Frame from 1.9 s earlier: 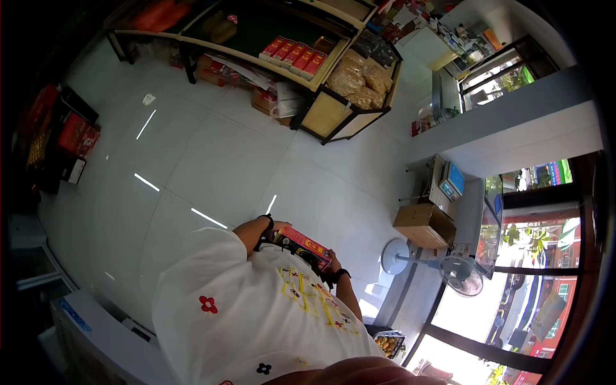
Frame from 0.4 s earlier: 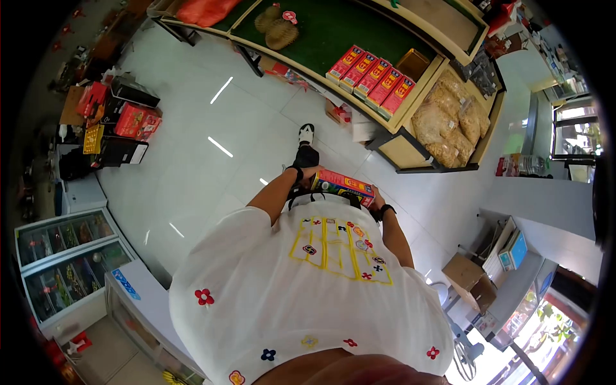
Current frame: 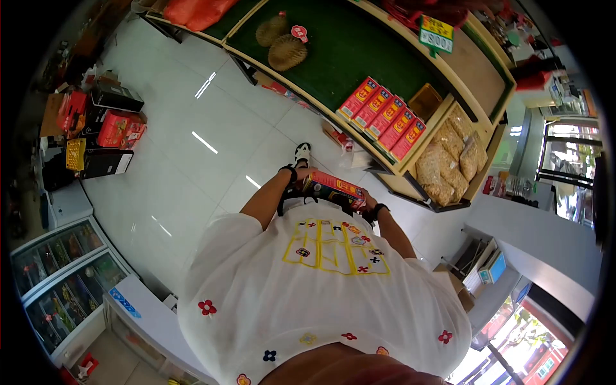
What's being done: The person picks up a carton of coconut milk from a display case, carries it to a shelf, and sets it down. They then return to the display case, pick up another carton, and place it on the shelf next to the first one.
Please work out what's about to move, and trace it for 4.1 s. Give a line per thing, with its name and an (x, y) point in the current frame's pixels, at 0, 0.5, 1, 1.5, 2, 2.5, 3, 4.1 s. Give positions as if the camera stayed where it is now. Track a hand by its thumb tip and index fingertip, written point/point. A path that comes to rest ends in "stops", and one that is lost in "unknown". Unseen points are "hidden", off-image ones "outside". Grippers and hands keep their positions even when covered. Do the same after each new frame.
red and blue coconut milk carton: (336, 190) (333, 109) (348, 85) (347, 88) (348, 85) hidden hidden hidden
left hand: (319, 167)/(314, 180) (304, 105)/(309, 118) (327, 84)/(322, 90) (298, 130)/(293, 130) (270, 222)/(270, 220) (330, 260)/(332, 257) (294, 285)/(294, 281) (290, 322)/(291, 319)
right hand: (363, 182)/(352, 189) (355, 86)/(357, 93) (353, 63)/(362, 56) (358, 85)/(357, 68) (332, 111)/(334, 111) (264, 192)/(264, 190) (252, 218)/(253, 215) (210, 293)/(211, 290)

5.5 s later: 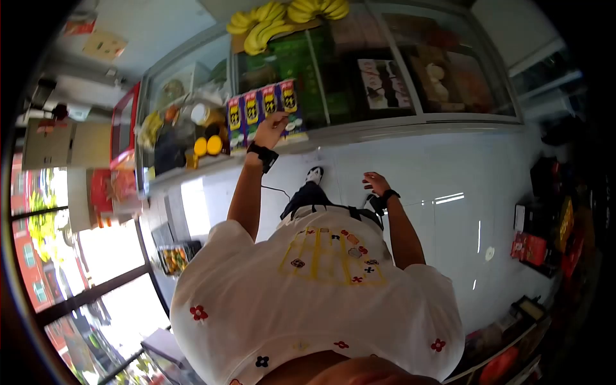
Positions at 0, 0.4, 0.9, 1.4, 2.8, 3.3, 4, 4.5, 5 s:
red and blue coconut milk carton: (292, 109) (293, 109) (294, 105) (339, 118) (388, 287) (396, 323) (417, 367) outside outside
left hand: (285, 120)/(287, 114) (291, 85)/(287, 76) (298, 88)/(289, 74) (316, 101)/(314, 93) (412, 281)/(414, 270) (421, 329)/(423, 318) (437, 372)/(437, 366) outside outside
right hand: (366, 174)/(365, 173) (312, 146)/(310, 147) (297, 130)/(292, 139) (351, 133)/(357, 143) (383, 312)/(380, 299) (384, 340)/(384, 330) (406, 382)/(407, 371) outside outside

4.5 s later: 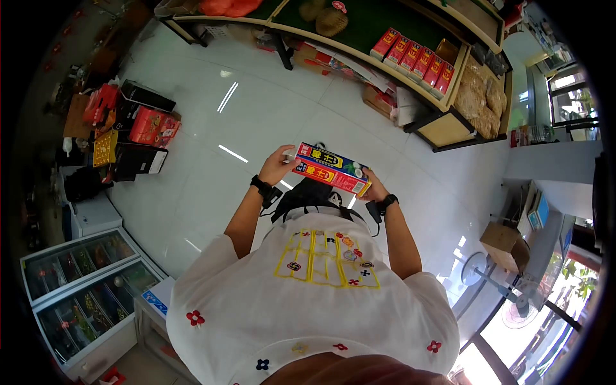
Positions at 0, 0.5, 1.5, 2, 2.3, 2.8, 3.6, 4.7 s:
red and blue coconut milk carton: (331, 168) (343, 87) (374, 16) (371, 29) (369, 30) (377, 37) stops
left hand: (298, 158)/(294, 146) (316, 66)/(314, 59) (372, 4)/outside (374, 19)/(374, 12) (377, 23)/(377, 18) (382, 29)/(383, 25) (370, 50)/(368, 52) (317, 101)/(315, 102)
right hand: (365, 165)/(353, 176) (374, 92)/(361, 105) (392, 29)/(379, 29) (381, 46)/(372, 43) (375, 43)/(367, 40) (366, 40)/(366, 43) (359, 100)/(356, 103) (413, 84)/(425, 74)

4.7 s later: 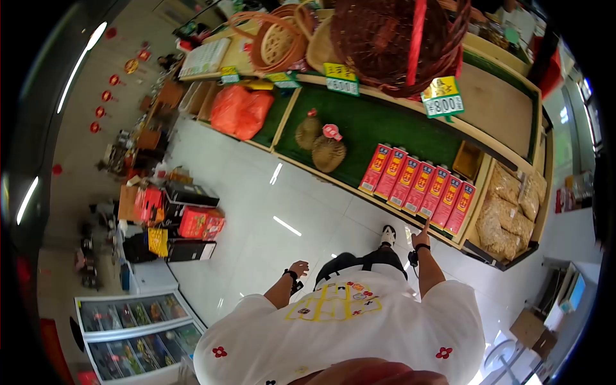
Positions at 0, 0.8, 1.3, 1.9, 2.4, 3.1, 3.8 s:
left hand: (309, 268)/(311, 263) (329, 374)/(329, 372) (367, 377)/(369, 375) outside outside outside outside
right hand: (415, 234)/(431, 216) (336, 298)/(339, 294) (310, 318)/(313, 315) (263, 377)/(264, 375) outside outside outside

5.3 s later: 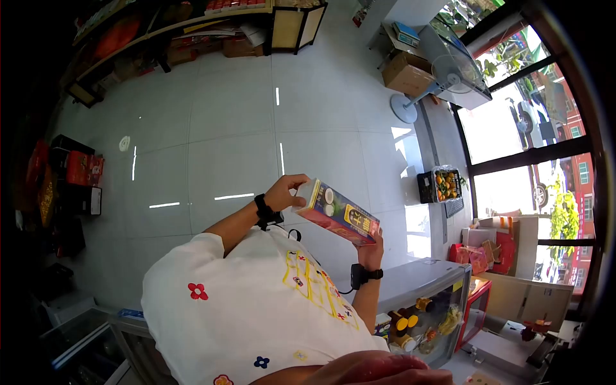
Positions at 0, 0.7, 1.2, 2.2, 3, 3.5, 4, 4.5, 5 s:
red and blue coconut milk carton: (339, 214) (278, 112) (251, 56) (277, 3) (230, 0) (206, 2) outside (195, 1) (199, 4)
left hand: (308, 201)/(311, 187) (235, 92)/(239, 104) (220, 43)/(227, 53) outside/(251, 3) outside outside/(191, 5) outside (191, 2)/(193, 5) (197, 3)/(197, 7)
right hand: (377, 231)/(372, 222) (316, 110)/(318, 103) (282, 55)/(284, 51) (295, 2)/(298, 1) outside outside outside (196, 0)/(195, 1) (231, 9)/(233, 12)

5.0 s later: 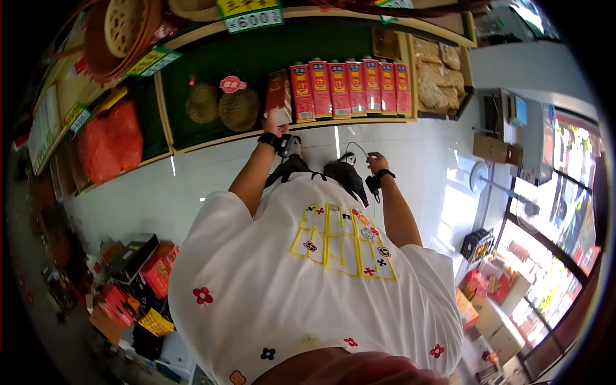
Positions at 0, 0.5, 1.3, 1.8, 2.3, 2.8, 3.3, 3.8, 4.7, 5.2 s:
red and blue coconut milk carton: (302, 92) (302, 92) (282, 91) (285, 89) (285, 89) (285, 89) hidden hidden hidden hidden
left hand: (276, 105)/(279, 111) (290, 113)/(281, 111) (288, 112)/(277, 103) (284, 119)/(277, 109) (300, 149)/(300, 147) (364, 151)/(362, 148) (413, 176)/(411, 174) (445, 195)/(442, 194) (404, 253)/(402, 251) (398, 262)/(396, 260)
right hand: (368, 156)/(367, 153) (369, 212)/(367, 210) (369, 188)/(369, 184) (383, 186)/(382, 181) (456, 208)/(454, 195) (498, 347)/(501, 351) (499, 358)/(500, 362) (423, 290)/(421, 291) (332, 218)/(331, 214) (311, 252)/(310, 249)

